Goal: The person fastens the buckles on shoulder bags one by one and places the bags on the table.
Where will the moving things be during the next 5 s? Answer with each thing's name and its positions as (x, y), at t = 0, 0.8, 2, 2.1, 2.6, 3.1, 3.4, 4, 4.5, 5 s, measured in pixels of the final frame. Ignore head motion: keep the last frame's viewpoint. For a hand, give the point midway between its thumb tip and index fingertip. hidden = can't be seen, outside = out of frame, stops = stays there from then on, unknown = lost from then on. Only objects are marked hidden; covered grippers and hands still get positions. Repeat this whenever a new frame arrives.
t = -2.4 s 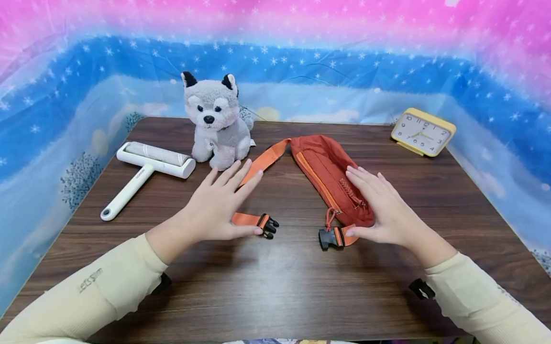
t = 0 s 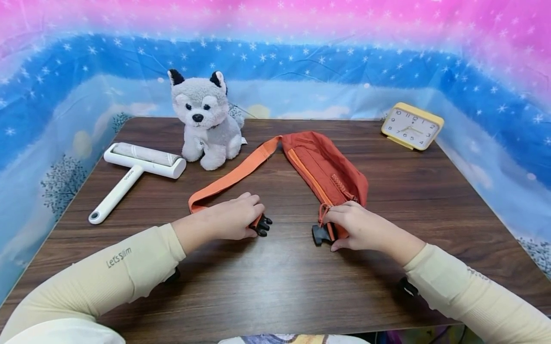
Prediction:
left hand: (254, 225) (252, 227) (259, 223) (260, 223) (260, 223) (262, 221) (263, 220) (267, 219) (270, 217) (273, 215)
right hand: (319, 234) (320, 231) (321, 224) (322, 224) (321, 222) (321, 219) stops

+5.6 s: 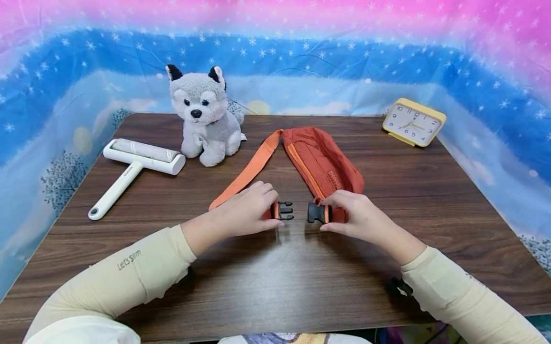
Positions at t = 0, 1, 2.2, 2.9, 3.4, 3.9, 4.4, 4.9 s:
right hand: (315, 215) (309, 218) (306, 217) (303, 216) stops

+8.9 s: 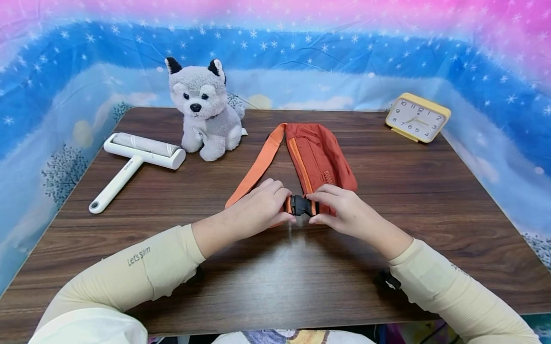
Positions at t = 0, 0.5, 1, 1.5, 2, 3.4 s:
left hand: (286, 207) (287, 208) (287, 208) (286, 211) (283, 214) (278, 227)
right hand: (302, 209) (303, 211) (302, 211) (300, 212) (297, 214) (291, 227)

